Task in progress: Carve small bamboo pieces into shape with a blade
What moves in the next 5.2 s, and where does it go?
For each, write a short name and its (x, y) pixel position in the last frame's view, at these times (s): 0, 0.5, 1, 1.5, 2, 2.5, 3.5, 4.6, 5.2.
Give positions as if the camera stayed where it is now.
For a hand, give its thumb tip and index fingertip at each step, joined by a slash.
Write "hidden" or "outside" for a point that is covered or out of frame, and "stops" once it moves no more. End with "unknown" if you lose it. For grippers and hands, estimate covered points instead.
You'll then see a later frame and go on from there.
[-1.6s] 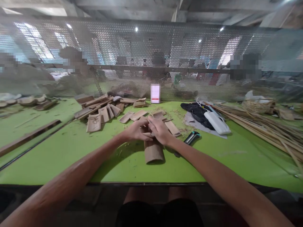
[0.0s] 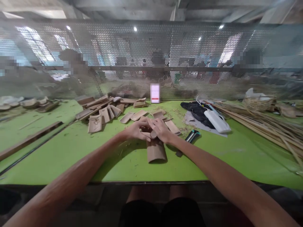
small folded piece of sandpaper: hidden hidden (152, 125) (160, 118) (155, 122) (155, 122) (153, 120) (154, 123) (153, 123)
right hand: (149, 124)/(145, 120) (149, 125)/(146, 121) (149, 125)/(146, 124) (160, 117)/(155, 118) (154, 121)/(150, 123) (153, 121)/(148, 119) (153, 120)/(146, 115) (150, 123)/(146, 117) (151, 123)/(145, 117)

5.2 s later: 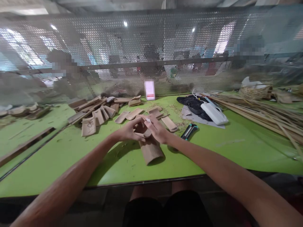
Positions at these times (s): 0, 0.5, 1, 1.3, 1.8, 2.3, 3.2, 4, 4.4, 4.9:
small folded piece of sandpaper: (148, 120) (149, 122) (147, 124) (146, 127) (145, 129) (153, 118) (152, 119) (152, 118) (149, 123) (156, 116)
right hand: (145, 121)/(139, 115) (145, 121)/(140, 116) (143, 123)/(139, 116) (141, 125)/(143, 116) (141, 128)/(144, 120) (144, 117)/(148, 114) (144, 119)/(149, 120) (144, 119)/(148, 120) (142, 120)/(145, 120) (148, 115)/(152, 118)

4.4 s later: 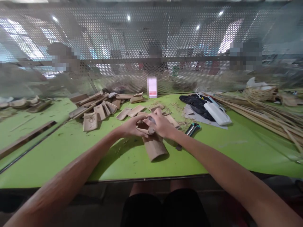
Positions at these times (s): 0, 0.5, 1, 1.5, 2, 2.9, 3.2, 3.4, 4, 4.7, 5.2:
small curved bamboo piece: (147, 128) (149, 127) (148, 129) (148, 128) (148, 129) (148, 129) (148, 129) (149, 129) (149, 126) (146, 122) (147, 120)
small folded piece of sandpaper: (151, 120) (159, 113) (156, 116) (152, 115) (155, 116) hidden hidden hidden hidden hidden (150, 116)
left hand: (149, 136)/(151, 121) (149, 136)/(149, 123) (149, 137)/(150, 123) (149, 137)/(151, 122) (148, 138)/(150, 125) (148, 139)/(149, 125) (148, 138)/(151, 124) (149, 138)/(151, 124) (149, 134)/(151, 124) (147, 125)/(149, 118) (147, 121)/(149, 113)
right hand: (145, 117)/(148, 118) (151, 112)/(155, 115) (152, 112)/(150, 115) (149, 116)/(146, 115) (152, 114)/(148, 115) (152, 114)/(148, 117) (151, 116)/(147, 118) (155, 112)/(149, 116) (152, 115)/(148, 118) (151, 116)/(143, 115) (152, 114)/(144, 112)

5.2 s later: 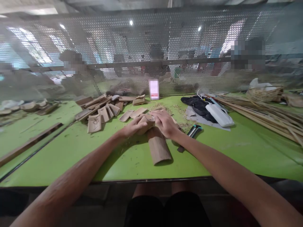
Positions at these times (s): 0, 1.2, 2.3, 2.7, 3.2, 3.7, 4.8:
small curved bamboo piece: (149, 122) (147, 119) (143, 121) (143, 121) (142, 123) (145, 121) (143, 119)
left hand: (148, 123)/(151, 115) (148, 120)/(151, 116) (151, 126)/(152, 117) (150, 126)/(152, 116) (149, 128)/(155, 119) (150, 129)/(156, 119) (151, 125)/(153, 118)
right hand: (154, 116)/(146, 114) (153, 116)/(147, 115) (149, 120)/(142, 115) (149, 119)/(145, 119) (147, 120)/(149, 124) (150, 119)/(152, 123) (150, 120)/(145, 119)

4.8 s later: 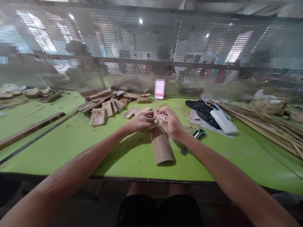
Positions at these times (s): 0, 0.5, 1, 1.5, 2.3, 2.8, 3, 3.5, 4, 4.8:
small folded piece of sandpaper: (162, 118) (159, 124) (160, 121) (156, 123) (160, 119) (160, 119) (155, 127) (157, 125) (162, 118) (163, 118)
right hand: (156, 120)/(151, 118) (155, 123)/(147, 117) (155, 123)/(147, 117) (153, 122)/(146, 115) (155, 120)/(148, 113) (154, 122)/(148, 115) (153, 124)/(146, 118) (153, 123)/(146, 116) (155, 120)/(149, 116) (161, 119)/(159, 108)

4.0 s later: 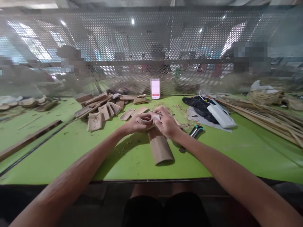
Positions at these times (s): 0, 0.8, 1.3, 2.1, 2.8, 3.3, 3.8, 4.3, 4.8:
small curved bamboo piece: (145, 119) (142, 119) (138, 122) (137, 125) (133, 117) (142, 123) (144, 122) (146, 121) (145, 124)
left hand: (150, 129)/(155, 119) (150, 124)/(152, 118) (141, 111)/(139, 108) (137, 114)/(135, 113) (140, 112)/(134, 106) (145, 116)/(140, 118) (145, 117)/(142, 117) (145, 119)/(142, 118) (149, 131)/(149, 118)
right hand: (150, 120)/(144, 116) (157, 119)/(154, 108) (159, 117)/(156, 113) (158, 119)/(155, 117) (158, 120)/(155, 118) (158, 120)/(155, 118) (158, 118)/(157, 117) (156, 120)/(154, 122) (155, 121)/(154, 123)

